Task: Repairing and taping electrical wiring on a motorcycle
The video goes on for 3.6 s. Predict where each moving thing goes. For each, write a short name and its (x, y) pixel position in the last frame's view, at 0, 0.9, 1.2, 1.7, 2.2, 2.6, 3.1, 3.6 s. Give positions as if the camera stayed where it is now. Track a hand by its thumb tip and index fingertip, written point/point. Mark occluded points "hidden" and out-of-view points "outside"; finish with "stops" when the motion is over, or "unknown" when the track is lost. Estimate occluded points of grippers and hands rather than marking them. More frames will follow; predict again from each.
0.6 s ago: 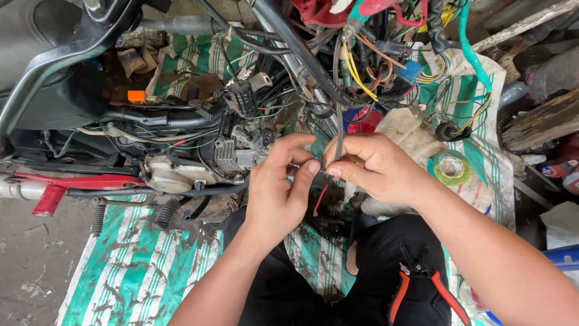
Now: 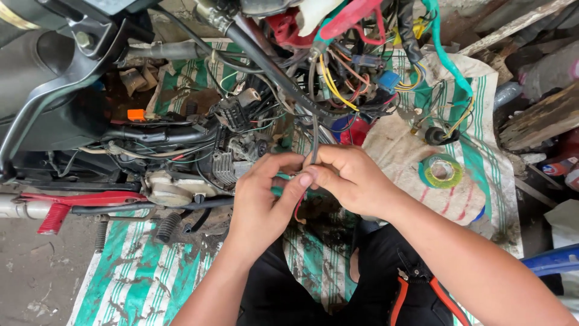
gray sheathed cable with red wire end: (315, 145) (265, 143) (271, 141) (286, 144) stops
yellow wire bundle with black end: (333, 89) (329, 90) (330, 91) (326, 93) (323, 94) (319, 97) (321, 98) (324, 100)
left hand: (308, 176)/(305, 159) (249, 164)/(260, 160) (251, 164)/(259, 161) (291, 178)/(279, 162) (298, 211)/(287, 199) (342, 258)/(324, 266) (334, 266)/(325, 260) (335, 266)/(325, 261)
right hand: (310, 169)/(304, 175) (368, 96)/(356, 88) (370, 113)/(357, 103) (354, 126)/(351, 111) (355, 127)/(349, 114) (351, 129)/(346, 118) (353, 128)/(350, 119) (355, 128)/(353, 119)

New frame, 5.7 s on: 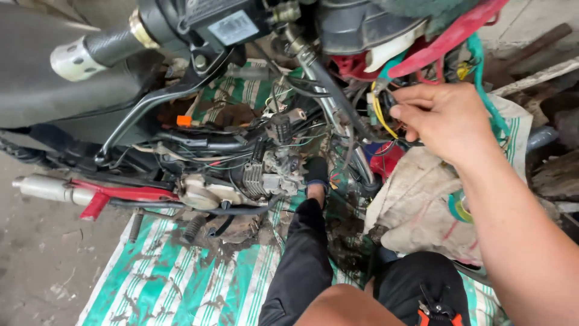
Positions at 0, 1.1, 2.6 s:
gray sheathed cable with red wire end: (349, 149) (351, 151) (336, 125)
left hand: outside/(381, 320) (346, 163)/(349, 159) (336, 130)/(333, 123)
right hand: (404, 112)/(396, 94) (392, 90)/(382, 94) (401, 77)/(415, 99)

